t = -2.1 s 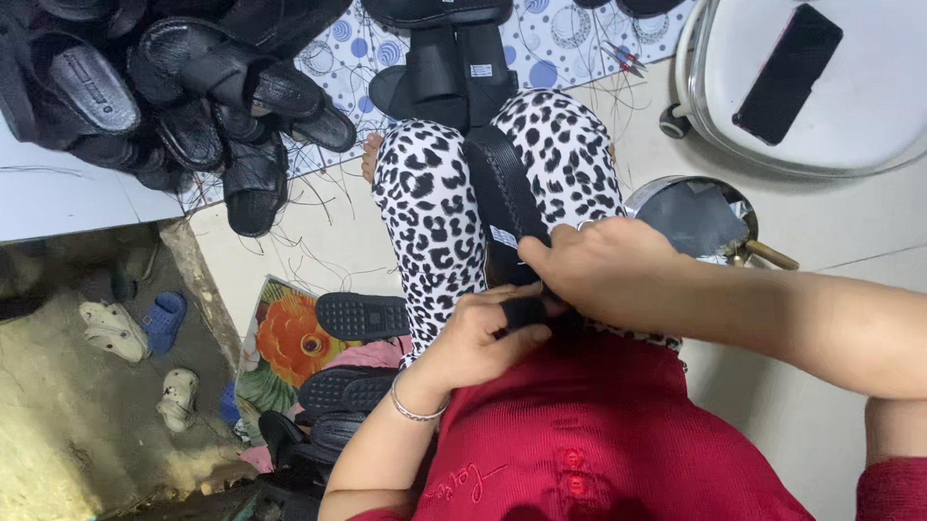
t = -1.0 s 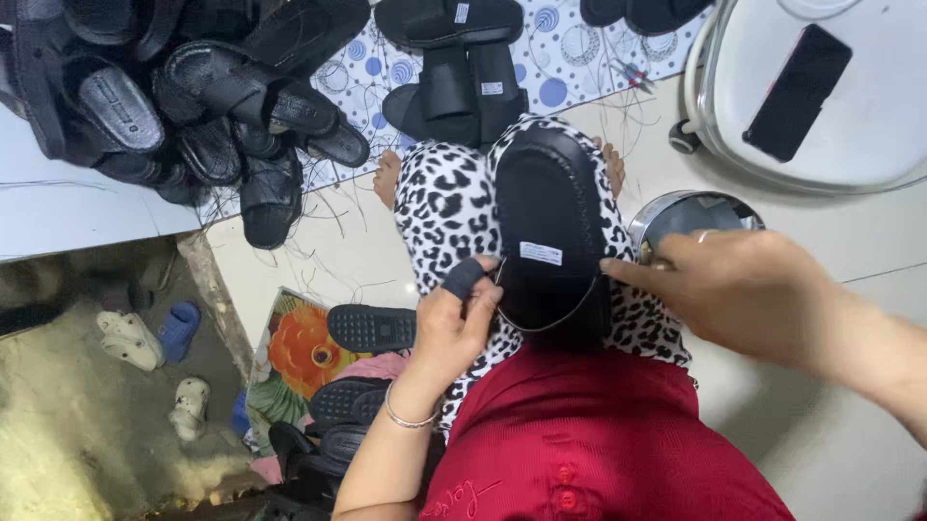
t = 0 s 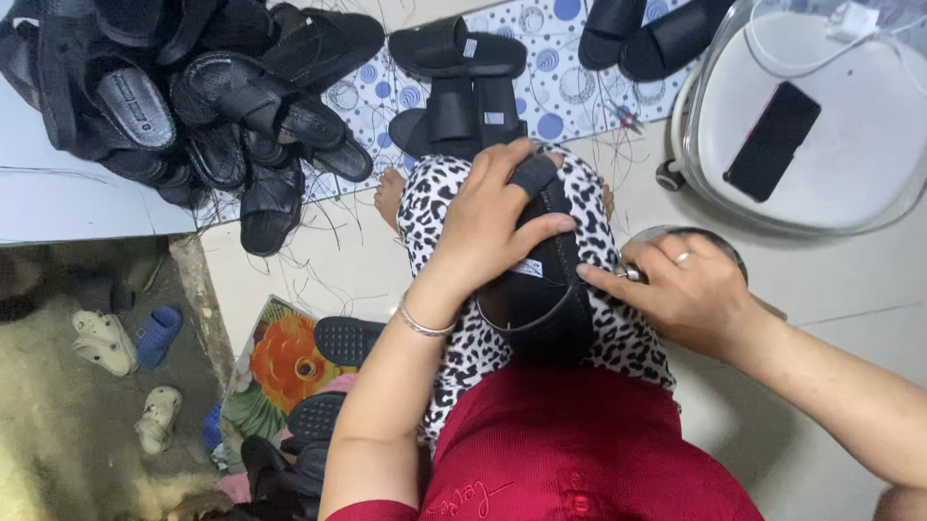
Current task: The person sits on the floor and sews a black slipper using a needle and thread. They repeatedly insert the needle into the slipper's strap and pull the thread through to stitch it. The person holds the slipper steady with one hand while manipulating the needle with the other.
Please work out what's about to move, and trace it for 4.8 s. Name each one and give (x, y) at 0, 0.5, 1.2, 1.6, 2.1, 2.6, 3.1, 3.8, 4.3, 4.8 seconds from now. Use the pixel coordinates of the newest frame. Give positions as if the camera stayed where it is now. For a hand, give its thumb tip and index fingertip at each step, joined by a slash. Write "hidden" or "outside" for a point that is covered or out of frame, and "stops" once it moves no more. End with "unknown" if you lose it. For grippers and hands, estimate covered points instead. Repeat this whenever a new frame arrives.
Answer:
black slide slipper: (543, 260) (552, 276) (545, 278) (541, 279) (516, 268) (533, 271) (528, 266) (526, 262) (535, 267) (541, 278)
wooden-handled sewing awl: (626, 271) (630, 293) (615, 308) (632, 314) (585, 323) (586, 296) (571, 292) (552, 287) (648, 283) (634, 295)
left hand: (571, 225)/(553, 160) (618, 237)/(568, 228) (577, 240)/(548, 210) (549, 233)/(523, 184) (482, 292)/(464, 310) (531, 316)/(509, 283) (559, 324)/(543, 325) (519, 289)/(516, 281) (498, 278)/(496, 275) (520, 309)/(528, 291)
right hand: (626, 280)/(583, 269) (651, 317)/(610, 293) (646, 336)/(603, 303) (622, 323)/(606, 287) (556, 338)/(576, 313) (602, 304)/(574, 288) (611, 306)/(572, 292) (561, 295)/(565, 278) (617, 291)/(599, 283) (600, 319)/(611, 322)

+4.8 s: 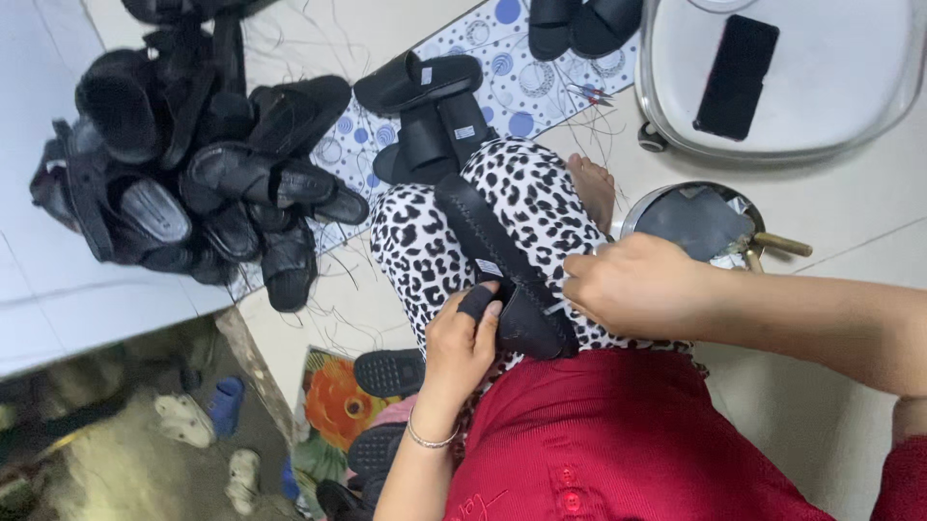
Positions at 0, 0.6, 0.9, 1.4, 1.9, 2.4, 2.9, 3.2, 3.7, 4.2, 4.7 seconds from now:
wooden-handled sewing awl: (593, 266) (582, 284) (576, 292) (561, 267) (545, 273) (529, 280) (515, 286) (515, 282) (513, 277) (551, 266) (571, 259)
left hand: (493, 304)/(498, 286) (379, 313)/(395, 318) (303, 281)/(339, 283) (398, 265)/(407, 254) (304, 326)/(289, 334) (537, 320)/(505, 336) (547, 320)/(515, 326) (481, 297)/(475, 296) (499, 296)/(498, 288) (503, 314)/(510, 285) (459, 286)/(427, 250)
right hand: (575, 297)/(589, 297) (677, 166)/(685, 136) (546, 293)/(587, 297) (539, 266)/(572, 288) (579, 277)/(537, 258) (572, 273)/(544, 271) (531, 279)/(509, 276) (530, 280)/(537, 268) (521, 276)/(529, 267) (547, 282)/(529, 276) (549, 268)/(518, 229)

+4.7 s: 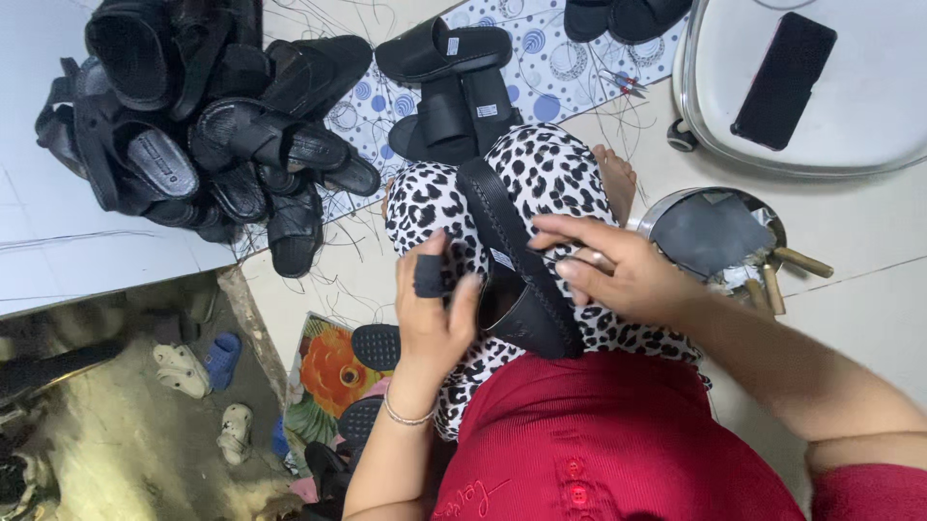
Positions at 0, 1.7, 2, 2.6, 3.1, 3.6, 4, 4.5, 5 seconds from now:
black slide slipper: (520, 260) (520, 260) (520, 260) (485, 276) (477, 309) stops
wooden-handled sewing awl: (591, 259) hidden (760, 249) (561, 316) (489, 311) (486, 302) (482, 307) (491, 307) (499, 307)
left hand: (470, 275)/(441, 236) (333, 315)/(337, 314) (406, 336)/(403, 318) (470, 306)/(459, 295) (444, 327)/(439, 314) (452, 326)/(447, 311) (468, 346)/(465, 330) (482, 349)/(457, 358) (487, 344)/(460, 358)

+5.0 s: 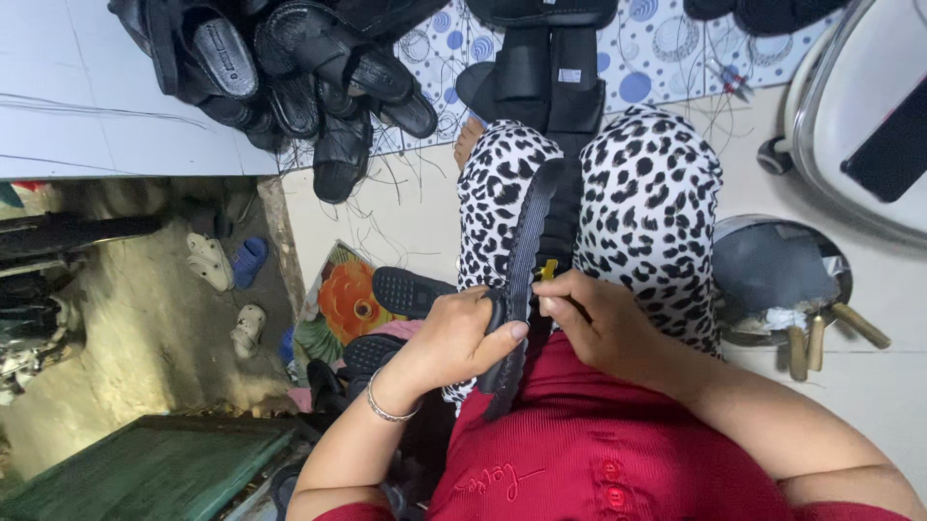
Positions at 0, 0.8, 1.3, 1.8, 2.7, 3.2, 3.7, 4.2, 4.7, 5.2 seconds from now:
black slide slipper: (524, 287) (520, 291) (522, 288) (519, 289) (520, 285) (522, 280) (534, 287) (544, 287) (542, 281) (511, 265)
wooden-handled sewing awl: (542, 294) (577, 296) (560, 293) (552, 295) (548, 289) (588, 292) (625, 296) (721, 333) (774, 308) (679, 312)
left hand: (522, 329)/(488, 333) (498, 302)/(496, 296) (473, 263)/(473, 257) (451, 382)/(452, 364) (504, 302)/(521, 272) (542, 337)/(499, 234) (559, 332)/(510, 227) (555, 341)/(534, 251) (553, 347)/(527, 299) (519, 294)/(485, 236)
right hand: (550, 296)/(532, 285) (558, 298)/(563, 263) (551, 302)/(549, 269) (550, 302)/(544, 270) (548, 300)/(540, 263) (577, 312)/(551, 271) (625, 302)/(621, 249) (734, 294)/(710, 311) (802, 296)/(763, 298) (653, 294)/(646, 333)

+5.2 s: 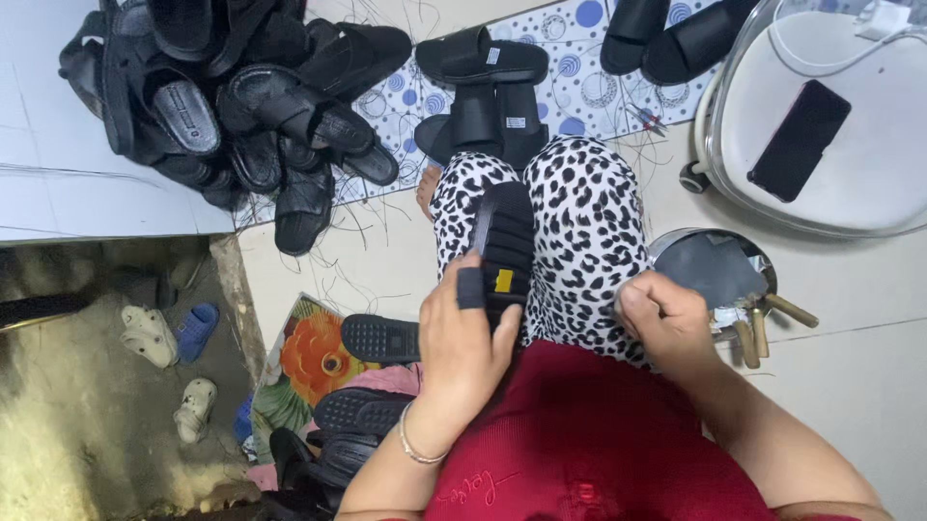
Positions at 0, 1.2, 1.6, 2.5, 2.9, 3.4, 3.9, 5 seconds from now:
black slide slipper: (497, 282) (478, 291) (584, 346) (557, 261) (551, 272) stops
wooden-handled sewing awl: (649, 304) (897, 363) (811, 320) (637, 345) (670, 299) (596, 291) hidden (624, 275)
left hand: (506, 309)/(471, 257) (478, 284)/(453, 272) (531, 394)/(532, 389) (451, 323)/(433, 305) (529, 334)/(489, 287) (577, 340)/(529, 253) (584, 337)/(536, 251) (588, 323)/(568, 324)
right hand: (625, 291)/(624, 329) outside (854, 294)/(790, 284) (597, 345)/(610, 292) (630, 312)/(639, 251) (612, 301)/(587, 286) (616, 295)/(601, 290) (635, 404)/(642, 422)

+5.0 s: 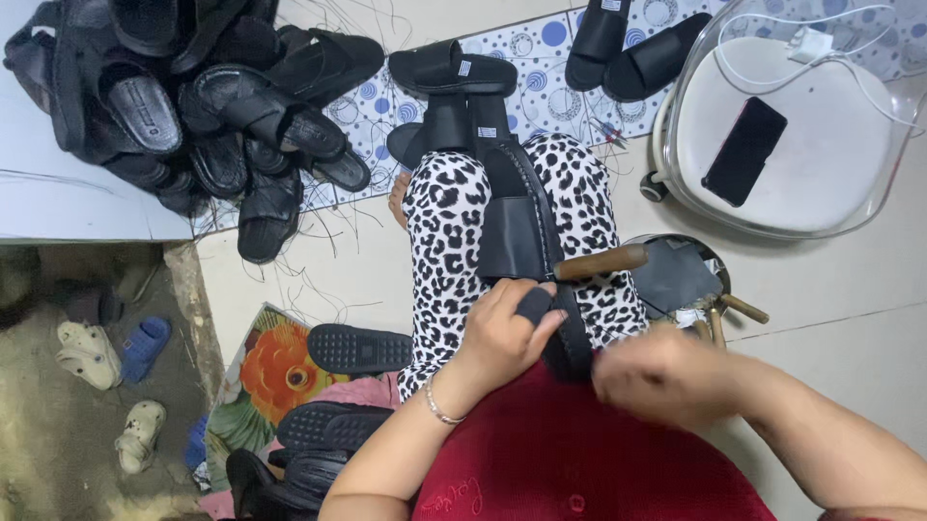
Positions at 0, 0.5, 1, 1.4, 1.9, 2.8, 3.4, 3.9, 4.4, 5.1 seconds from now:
wooden-handled sewing awl: (597, 263) (597, 263) (565, 264) (551, 281) (640, 281) (615, 287) (601, 290) (571, 302) (678, 226) (592, 291)
left hand: (562, 307)/(544, 309) (268, 319)/(257, 335) (516, 337)/(511, 338) (515, 311)/(509, 289) (457, 308)/(435, 280) (406, 305)/(401, 288) (533, 388)/(493, 396) (510, 366)/(468, 389) (356, 319)/(350, 325) (488, 402)/(520, 363)
right hand: (609, 385)/(616, 404) (836, 223)/(840, 203) (560, 277)/(557, 273) (549, 286)/(552, 278) (605, 294)/(609, 293) (607, 285)/(598, 283) (579, 279)/(571, 249) (548, 271)/(583, 298) (667, 226)/(659, 189) (558, 279)/(584, 300)

